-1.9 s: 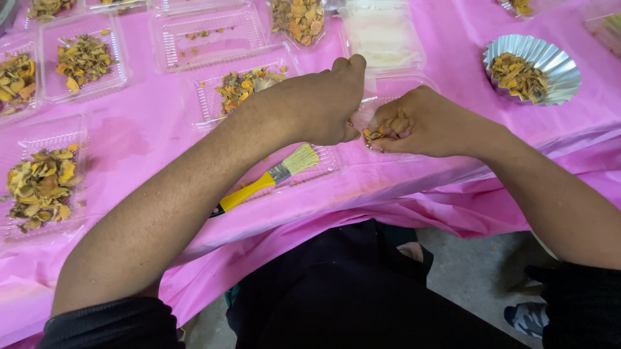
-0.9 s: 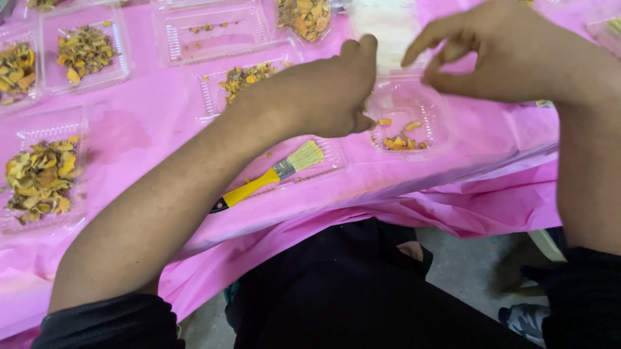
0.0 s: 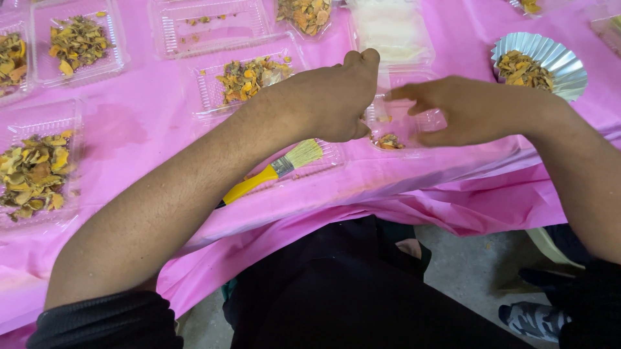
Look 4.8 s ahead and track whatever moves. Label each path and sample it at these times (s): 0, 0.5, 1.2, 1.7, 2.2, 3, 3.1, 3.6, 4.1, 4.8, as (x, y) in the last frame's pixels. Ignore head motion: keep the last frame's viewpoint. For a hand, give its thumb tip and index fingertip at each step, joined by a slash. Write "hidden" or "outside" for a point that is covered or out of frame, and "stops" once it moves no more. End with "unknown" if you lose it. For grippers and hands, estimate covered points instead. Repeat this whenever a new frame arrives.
clear zip bag of dried slices: hidden (373, 113) (372, 113) (367, 107) (379, 65) (363, 115) (361, 116) (364, 106) (381, 66) (368, 116)
pinch of dried turmeric pieces: (388, 142) (386, 140) (387, 142) (382, 137) (408, 40) hidden hidden hidden hidden hidden
left hand: (363, 134)/(363, 87) (364, 133)/(361, 86) (366, 137)/(360, 88) (356, 129)/(352, 80) (392, 105)/(373, 53) (356, 147)/(352, 85) (355, 150)/(353, 82) (355, 143)/(348, 90) (384, 114)/(371, 47) (360, 136)/(355, 98)
right hand: (405, 141)/(387, 98) (394, 146)/(380, 139) (389, 153)/(368, 142) (385, 144)/(369, 138) (392, 57)/(389, 43) (378, 154)/(363, 143) (379, 153)/(363, 144) (388, 132)/(378, 135) (433, 27)/(424, 25) (381, 154)/(361, 143)

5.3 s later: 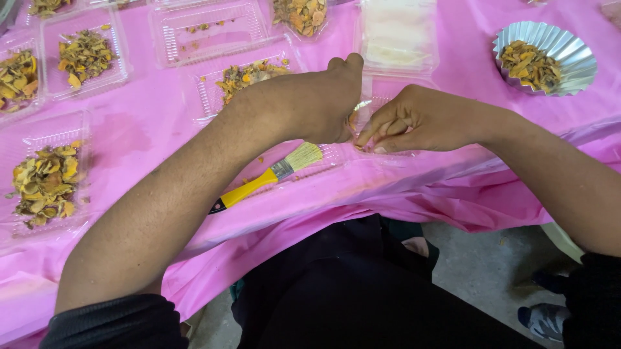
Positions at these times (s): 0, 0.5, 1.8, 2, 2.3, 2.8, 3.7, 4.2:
clear zip bag of dried slices: (357, 114) (358, 107) (269, 54) (254, 77) (245, 81) (262, 70) (265, 141) (272, 128)
left hand: (350, 139)/(345, 93) (349, 132)/(346, 92) outside/(237, 9) outside/(234, 18) outside/(212, 21) (229, 29)/(231, 19) (284, 88)/(275, 100) (274, 81)/(277, 89)
right hand: (379, 149)/(357, 142) (386, 123)/(373, 124) (311, 57)/(300, 21) (307, 83)/(260, 85) (278, 58)/(282, 41) (283, 52)/outside (299, 79)/(312, 80) (306, 81)/(310, 87)

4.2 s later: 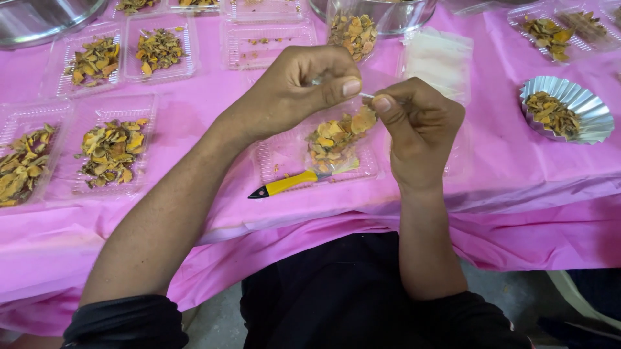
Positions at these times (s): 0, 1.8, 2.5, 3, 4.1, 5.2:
clear zip bag of dried slices: (340, 128) (404, 4) (360, 36) (371, 30) (378, 37) (378, 37)
left hand: (359, 87)/(353, 97) (289, 17)/(295, 44) (353, 77)/(323, 63) (317, 66)/(311, 45) (317, 90)/(312, 100) (306, 94)/(288, 96)
right hand: (376, 94)/(375, 100) outside unknown

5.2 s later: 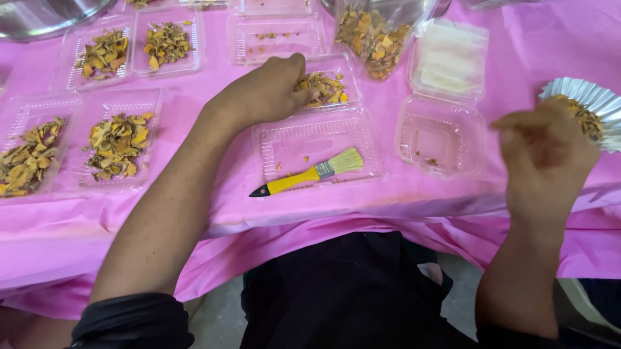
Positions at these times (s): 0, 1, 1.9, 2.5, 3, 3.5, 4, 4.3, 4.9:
yellow-handled paintbrush: (310, 174) (316, 187) (437, 180) (432, 185) (430, 185) (426, 188) (423, 186) (394, 178) (356, 162)
rectangular clear clamshell with dried slices: (310, 111) (309, 120) (284, 129) (275, 133) (283, 126) (286, 118) (286, 118) (286, 118) (297, 120)
left hand: (313, 91)/(295, 92) (246, 167)/(273, 152) (332, 188)/(336, 171) (227, 206)/(251, 153) (270, 206)/(274, 198) (327, 200)/(322, 190) (227, 13)/(208, 0) (245, 15)/outside (265, 151)/(241, 138)
right hand: (502, 134)/(491, 131) (311, 200)/(297, 189) (444, 195)/(437, 190) (440, 200)/(433, 191) (436, 198)/(429, 192) (427, 200)/(419, 198) (431, 199)/(423, 193) (400, 198)/(383, 188) (343, 192)/(342, 181)

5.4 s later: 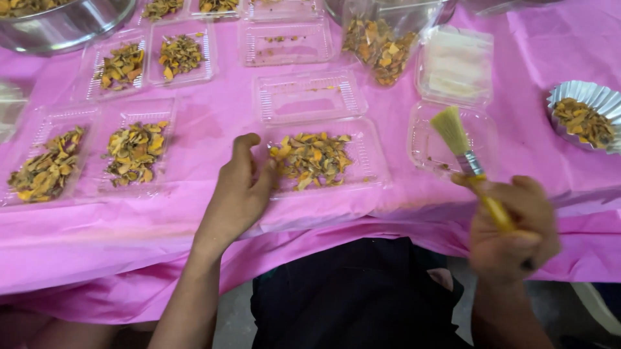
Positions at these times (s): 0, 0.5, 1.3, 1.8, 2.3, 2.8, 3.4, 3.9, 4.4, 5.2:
yellow-handled paintbrush: (479, 182) (490, 155) (353, 102) (371, 136) (375, 106) (355, 123) (384, 168) (357, 184) (363, 164) (396, 126)
dried turmeric slice: hidden hidden hidden (292, 136) (346, 123) (328, 133) (322, 127) hidden hidden hidden
left hand: (270, 163)/(263, 144) (308, 145)/(300, 144) (285, 143)/(270, 147) (296, 151)/(284, 155) (345, 125)/(344, 137) (327, 139)/(327, 141) (321, 135)/(297, 138) (307, 125)/(307, 131) (274, 173)/(279, 168) (361, 139)/(360, 147)
right hand: (523, 238)/(490, 204) (463, 177)/(461, 172) (341, 128)/(329, 131) (366, 154)/(352, 150) (354, 123)/(353, 125) (337, 131)/(333, 137) (380, 174)/(375, 154) (359, 184)/(350, 178) (360, 165)/(347, 157) (374, 132)/(374, 130)

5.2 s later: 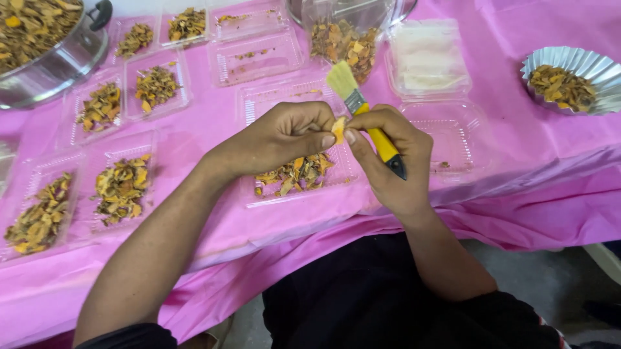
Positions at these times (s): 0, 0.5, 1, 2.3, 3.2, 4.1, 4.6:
yellow-handled paintbrush: (367, 119) (354, 176) (360, 119) (352, 127) (357, 170) (351, 151) (345, 125)
dried turmeric slice: (339, 129) (307, 112) (329, 131) (453, 141) stops
dried turmeric slice: hidden hidden hidden (314, 140) (294, 123) (300, 127) (316, 136)
left hand: (334, 137)/(335, 145) (303, 126)/(295, 132) (311, 141)/(308, 148) (301, 139)/(291, 151) (291, 124)/(273, 142) (295, 124)/(292, 141) (304, 135)/(306, 148)
right hand: (346, 129)/(346, 127) (356, 169)/(348, 166) (353, 131)/(342, 124) (328, 145)/(328, 136) (358, 164)/(352, 151) (347, 151)/(336, 147) (319, 144)/(317, 138)

